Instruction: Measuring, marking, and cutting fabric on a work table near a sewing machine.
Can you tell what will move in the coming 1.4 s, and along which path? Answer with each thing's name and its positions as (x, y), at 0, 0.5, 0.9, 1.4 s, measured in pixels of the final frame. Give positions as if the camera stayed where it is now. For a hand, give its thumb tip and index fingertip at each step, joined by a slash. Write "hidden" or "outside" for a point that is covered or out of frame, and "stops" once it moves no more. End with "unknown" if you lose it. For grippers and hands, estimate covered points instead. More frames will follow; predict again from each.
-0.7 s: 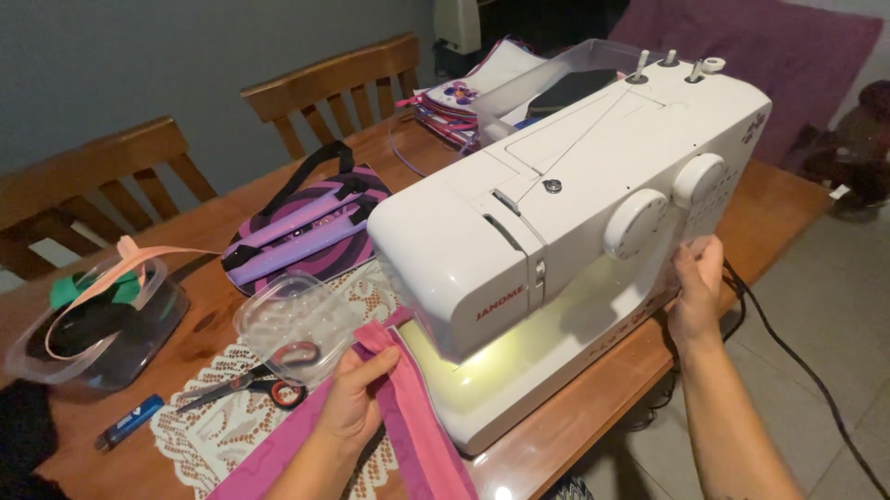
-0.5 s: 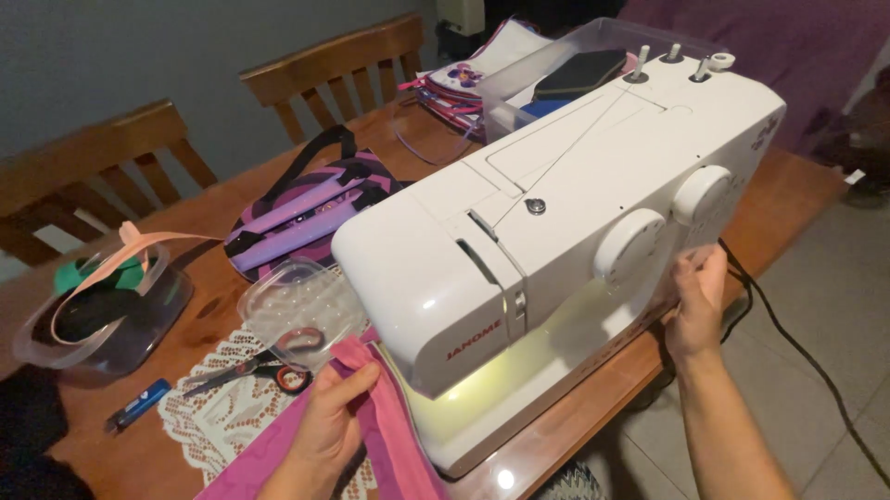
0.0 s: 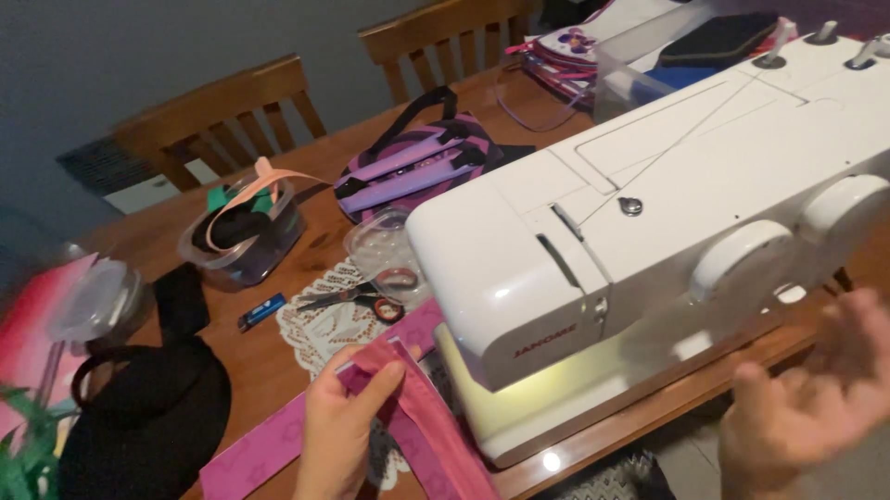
pink and magenta fabric piece with zipper: (424, 424) (391, 493) (410, 485) (451, 466)
left hand: (401, 366)/(393, 354) (391, 457)/(378, 430) (413, 453)/(407, 428) (438, 413)/(438, 395)
right hand: (733, 372)/(813, 317) outside/(419, 476) (436, 494)/(452, 464) (481, 478)/(480, 451)

